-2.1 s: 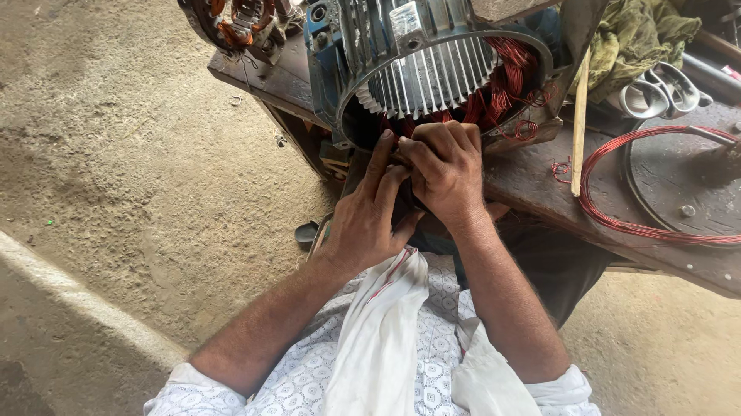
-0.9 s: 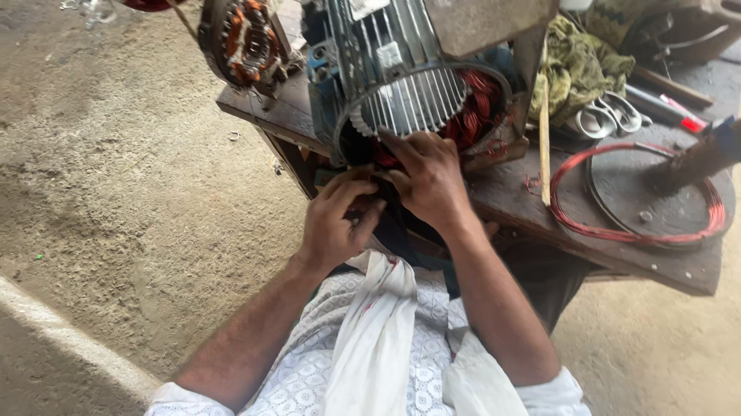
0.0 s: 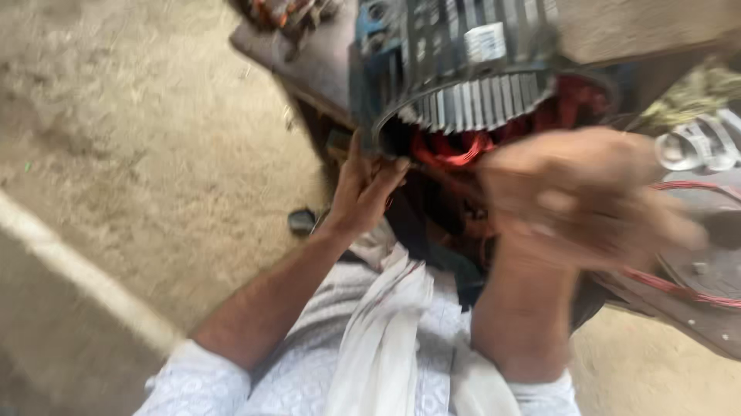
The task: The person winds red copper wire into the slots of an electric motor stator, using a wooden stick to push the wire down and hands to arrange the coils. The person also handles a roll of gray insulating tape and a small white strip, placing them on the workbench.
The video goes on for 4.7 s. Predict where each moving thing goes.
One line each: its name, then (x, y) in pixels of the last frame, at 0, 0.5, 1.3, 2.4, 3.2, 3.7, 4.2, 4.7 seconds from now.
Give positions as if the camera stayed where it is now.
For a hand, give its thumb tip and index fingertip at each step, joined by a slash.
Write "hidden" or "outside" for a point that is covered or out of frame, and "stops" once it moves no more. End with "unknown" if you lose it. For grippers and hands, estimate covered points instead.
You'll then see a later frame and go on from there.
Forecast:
left hand: (402, 163)/(378, 130) (432, 150)/(383, 114) (424, 134)/(393, 115) (398, 158)/(357, 108) (401, 152)/(371, 109) (409, 138)/(381, 116) (411, 150)/(385, 122) (411, 159)/(373, 112)
right hand: (600, 187)/(530, 180) (521, 154)/(505, 154) (447, 163)/(463, 150) (429, 162)/(437, 135) (424, 153)/(419, 123) (464, 159)/(476, 157) (454, 162)/(469, 158) (464, 160)/(484, 161)

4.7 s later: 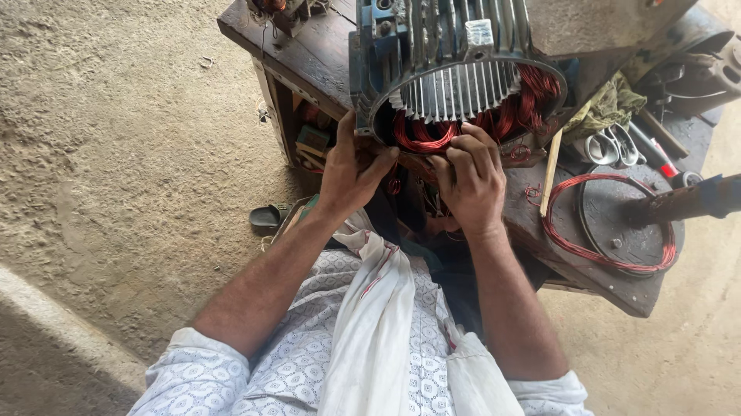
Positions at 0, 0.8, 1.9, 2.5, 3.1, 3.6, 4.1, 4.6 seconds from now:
blue finned motor stator with red copper windings: (461, 55) (461, 55) (461, 55) (461, 55) (461, 55) (453, 62) (447, 68) (442, 72)
left hand: (390, 149)/(357, 104) (405, 205)/(378, 143) (416, 189)/(381, 128) (415, 201)/(391, 136) (293, 48)/(304, 41) unknown
right hand: (435, 152)/(452, 153) (427, 151)/(433, 148) (436, 159)/(449, 135) (438, 152)/(451, 134) (493, 180)/(500, 183) (450, 186)/(461, 186) (362, 199)/(382, 185) (363, 199)/(395, 179)

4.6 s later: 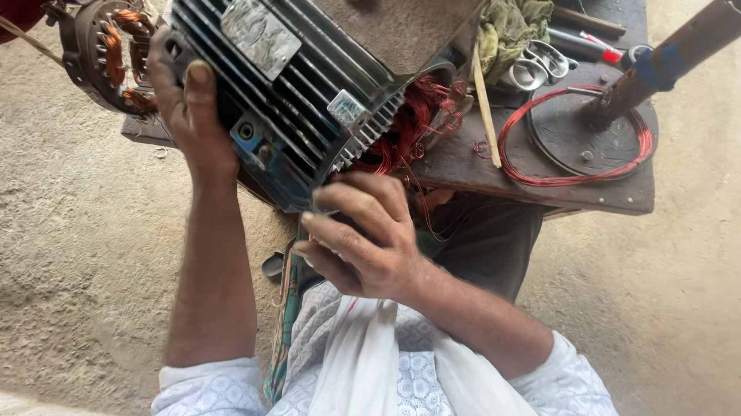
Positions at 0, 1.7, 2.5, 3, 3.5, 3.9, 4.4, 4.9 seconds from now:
blue finned motor stator with red copper windings: (318, 87) (359, 82) (382, 74) stops
left hand: (197, 71)/(162, 38) (437, 248)/(336, 172) (354, 177)/(345, 144) (355, 148)/(359, 132) (361, 145)/(364, 139) (370, 150)/(367, 140) (374, 161)/(369, 97) (381, 152)/(366, 95)
right hand: (295, 247)/(307, 219) outside (447, 144)/(455, 140) (364, 159)/(363, 145) (363, 160)/(367, 147) (369, 164)/(373, 155) (368, 158)/(385, 140) (369, 148)/(382, 115)

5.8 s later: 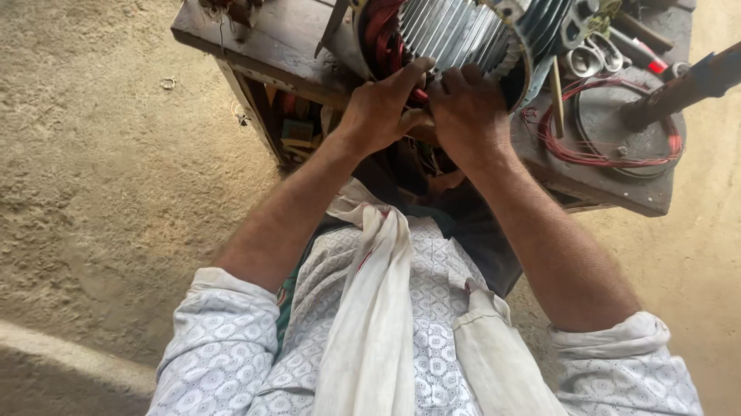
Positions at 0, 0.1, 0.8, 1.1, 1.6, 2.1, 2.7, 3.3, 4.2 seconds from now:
left hand: (432, 120)/(428, 60) (433, 118)/(427, 63) (420, 117)/(423, 75) (397, 114)/(409, 60) (380, 91)/(375, 62) (368, 111)/(368, 93) (386, 133)/(389, 120) (401, 126)/(399, 137) (427, 97)/(459, 105)
right hand: (429, 107)/(439, 89) (433, 106)/(440, 89) (428, 105)/(430, 88) (409, 133)/(416, 114) (396, 184)/(405, 168) (394, 192)/(400, 177) (392, 194)/(397, 184) (427, 152)/(442, 161) (446, 146)/(450, 98)

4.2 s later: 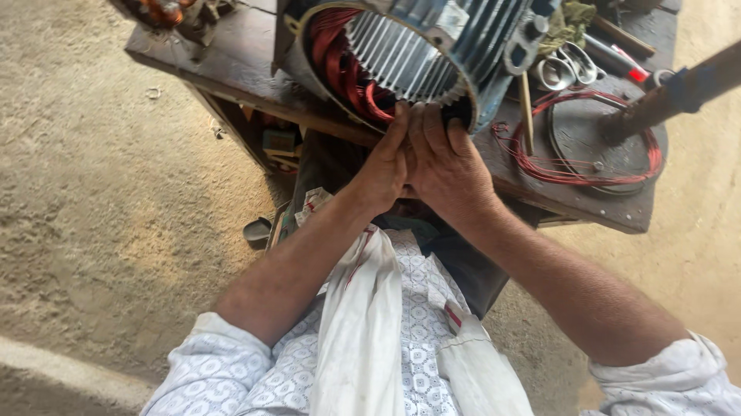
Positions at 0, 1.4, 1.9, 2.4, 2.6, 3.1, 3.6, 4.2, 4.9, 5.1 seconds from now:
blue finned motor stator with red copper windings: (423, 46) (423, 46) (423, 46) (447, 28) (446, 17) (453, 0) outside (458, 8) (448, 27) (447, 37)
left hand: (391, 113)/(431, 118) (395, 122)/(406, 142) (366, 101)/(337, 104) (369, 100)/(354, 101) (367, 81)/(341, 66) (368, 95)/(344, 77) (370, 109)/(324, 83) (379, 107)/(322, 54) (403, 143)/(394, 117) (402, 140)/(398, 125)
right hand: (415, 162)/(415, 113) (407, 150)/(408, 114) (541, 109)/(558, 113) outside outside (631, 46)/(599, 18) (618, 46)/(577, 20) (636, 20)/outside (653, 22)/(599, 9) (643, 16)/(593, 8)

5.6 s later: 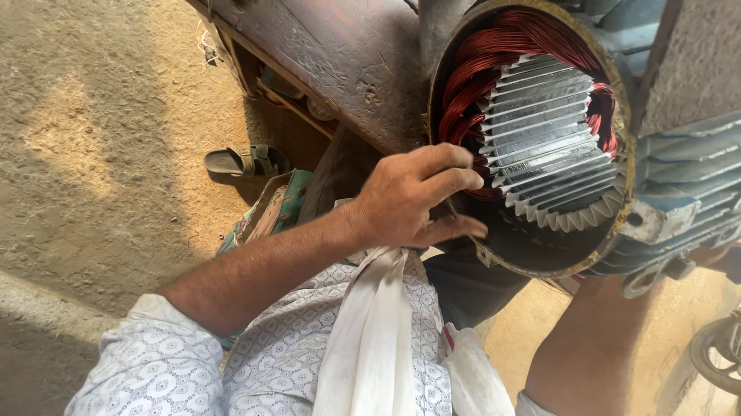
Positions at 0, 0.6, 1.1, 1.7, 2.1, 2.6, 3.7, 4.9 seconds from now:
blue finned motor stator with red copper windings: (602, 144) (607, 138) (602, 141) (658, 130) (599, 26) outside outside outside
left hand: (484, 232)/(475, 182) (477, 258)/(474, 192) (470, 264)/(475, 197) (583, 296)/(548, 162) (451, 143)/(422, 14) outside outside outside
right hand: outside/(715, 124) outside/(720, 128) outside/(700, 156) (701, 214)/(646, 182) (594, 201)/(599, 175) (509, 189)/(565, 169) (450, 255)/(532, 203) (508, 149)/(526, 139)

